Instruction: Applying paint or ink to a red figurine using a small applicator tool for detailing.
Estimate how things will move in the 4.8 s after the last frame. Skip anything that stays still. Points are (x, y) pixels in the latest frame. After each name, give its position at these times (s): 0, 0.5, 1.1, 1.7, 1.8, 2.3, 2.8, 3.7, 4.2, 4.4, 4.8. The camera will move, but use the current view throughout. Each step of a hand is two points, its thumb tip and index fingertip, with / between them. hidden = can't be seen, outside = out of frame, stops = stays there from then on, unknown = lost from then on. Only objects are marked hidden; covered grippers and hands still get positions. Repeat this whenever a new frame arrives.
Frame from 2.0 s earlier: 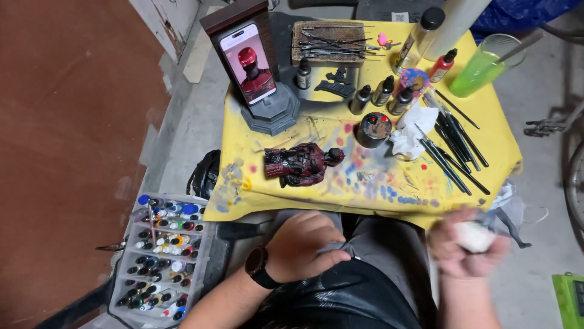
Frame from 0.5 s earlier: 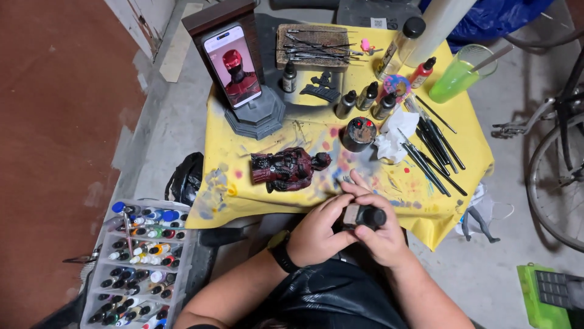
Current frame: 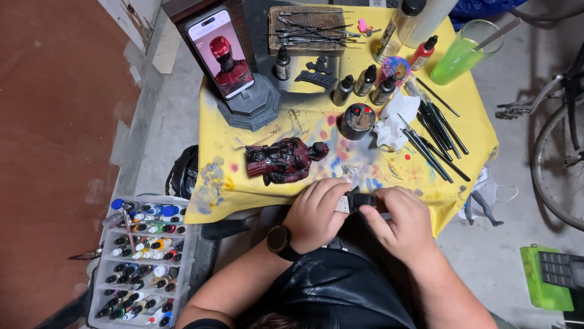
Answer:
small square ink bottle: (345, 203) (365, 179) (367, 165) (367, 164) (367, 164) (367, 164) (367, 165) (371, 163) stops
black bottle cap with applicator brush: (363, 202) (375, 177) (372, 157) (372, 158) (371, 160) (374, 158) (372, 161) (389, 151) (399, 150) (402, 149) (411, 146)
left hand: (344, 200)/(352, 183) (356, 187)/(365, 164) (359, 176)/(365, 151) (360, 177)/(364, 151) (360, 177)/(363, 151) (360, 177)/(362, 152) (360, 176)/(363, 152) (372, 178)/(364, 149) stops
right hand: (362, 208)/(372, 197) (369, 182)/(386, 175) (371, 161)/(386, 156) (375, 164)/(382, 151) (375, 168)/(378, 150) (374, 170)/(376, 147) (375, 167)/(373, 148) (391, 158)/(388, 142) (399, 155)/(399, 140) (401, 154)/(401, 139) (414, 152)/(412, 137)

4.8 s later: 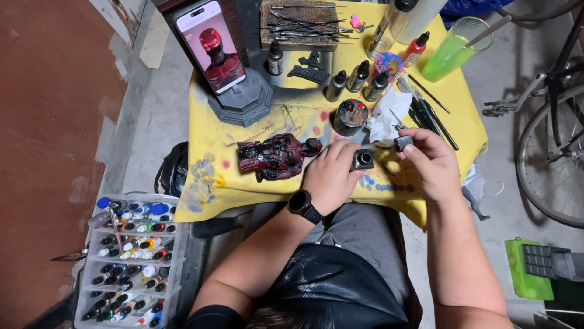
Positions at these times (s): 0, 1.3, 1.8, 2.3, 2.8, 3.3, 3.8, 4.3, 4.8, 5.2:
dark red and black figurine: (277, 156) (279, 154) (281, 165) (294, 191) (297, 193) (297, 195) (299, 197) stops
black bottle cap with applicator brush: (402, 143) (414, 150) (438, 178) (420, 215) (412, 222) (403, 220) (403, 215) stops
left hand: (364, 174)/(357, 147) (270, 168)/(244, 133) (261, 184)/(240, 150) (272, 219)/(246, 179) (286, 224)/(247, 201) (288, 222)/(252, 202) (290, 225)/(256, 209) stops
right hand: (405, 148)/(403, 134) (417, 153)/(417, 144) (439, 189)/(445, 168) (419, 227)/(434, 205) (409, 235)/(425, 211) (394, 230)/(412, 209) (393, 223)/(409, 204) stops

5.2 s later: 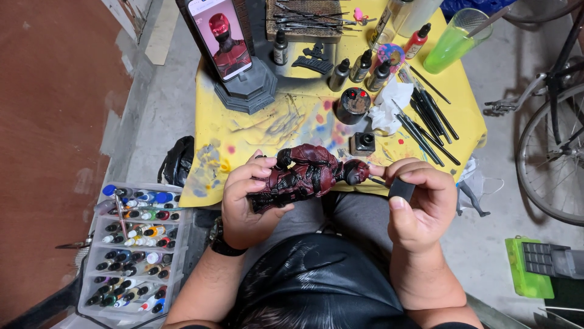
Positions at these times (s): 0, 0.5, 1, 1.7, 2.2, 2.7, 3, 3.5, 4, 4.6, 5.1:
black bottle cap with applicator brush: (401, 189) (400, 190) (399, 190) (400, 189) (400, 190) (400, 190) (401, 190) (405, 186) (407, 182) (404, 171) (401, 172)
left hand: (295, 202)/(264, 183) (296, 202)/(264, 184) (295, 202)/(264, 183) (295, 202)/(264, 183) (295, 202)/(265, 183) (295, 202)/(265, 183) (295, 201)/(265, 183) (296, 198)/(266, 177) (300, 197)/(268, 174) stops
right hand: (392, 197)/(406, 180) (391, 197)/(405, 180) (390, 197)/(405, 179) (390, 197)/(405, 179) (390, 197)/(404, 178) (390, 197)/(404, 180) (391, 197)/(405, 180) (397, 194)/(409, 177) (398, 191)/(410, 174) (399, 176)/(410, 163) (397, 177)/(410, 164)

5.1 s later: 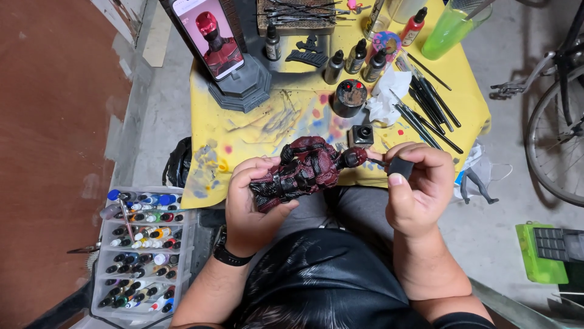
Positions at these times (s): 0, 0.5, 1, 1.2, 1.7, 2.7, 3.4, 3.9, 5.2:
black bottle cap with applicator brush: (400, 167) (402, 177) (401, 179) (401, 179) (401, 178) (403, 180) (402, 180) (406, 181) (398, 172)
left hand: (301, 198)/(266, 171) (299, 202)/(266, 185) (300, 205)/(266, 188) (300, 204)/(266, 188) (300, 206)/(267, 188) (300, 206)/(267, 190) (300, 207)/(267, 191) (300, 205)/(267, 188) (308, 191)/(281, 163)
right hand: (395, 173)/(408, 159) (393, 184)/(407, 168) (392, 186)/(405, 170) (392, 186)/(404, 170) (391, 185)/(404, 170) (394, 187)/(407, 171) (393, 187)/(405, 172) (398, 188)/(410, 172) (393, 179)/(403, 163)

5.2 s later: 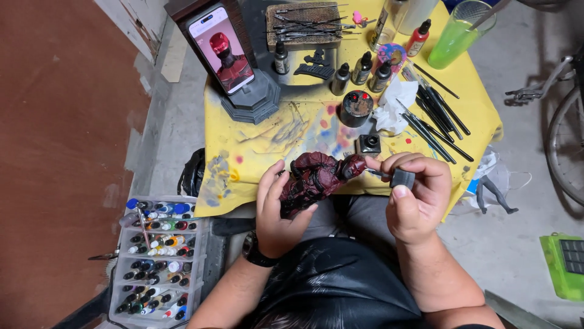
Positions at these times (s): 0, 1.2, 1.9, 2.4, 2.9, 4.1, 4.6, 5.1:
dark red and black figurine: (316, 179) (332, 222) (332, 228) (322, 186) (321, 154) (318, 154) (325, 160) (334, 175)
black bottle cap with applicator brush: (402, 179) (368, 190) (360, 195) (402, 141) (374, 136) (408, 133) (417, 141) (389, 165)
left hand: (315, 199)/(289, 171) (350, 261)/(302, 197) (336, 239)/(328, 203) (326, 198)/(316, 162) (323, 161)/(314, 132) (318, 161)/(310, 134) (328, 172)/(314, 143) (349, 190)/(323, 160)
right hand: (397, 186)/(408, 171) (367, 196)/(370, 182) (363, 198)/(367, 185) (401, 142)/(405, 127) (372, 141)/(373, 127) (409, 135)/(407, 125) (417, 150)/(419, 133) (380, 172)/(392, 153)

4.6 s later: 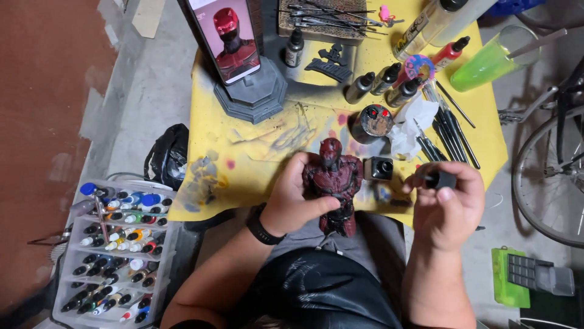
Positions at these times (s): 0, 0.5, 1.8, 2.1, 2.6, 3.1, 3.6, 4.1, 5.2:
dark red and black figurine: (335, 186) (346, 207) (344, 211) stops
black bottle cap with applicator brush: (441, 181) (418, 215) (392, 217) stops
left hand: (337, 201)/(324, 162) (361, 229)/(334, 186) (368, 234)/(331, 195) stops
right hand: (440, 192)/(444, 171) (407, 223)/(421, 200) (381, 220)/(401, 203) stops

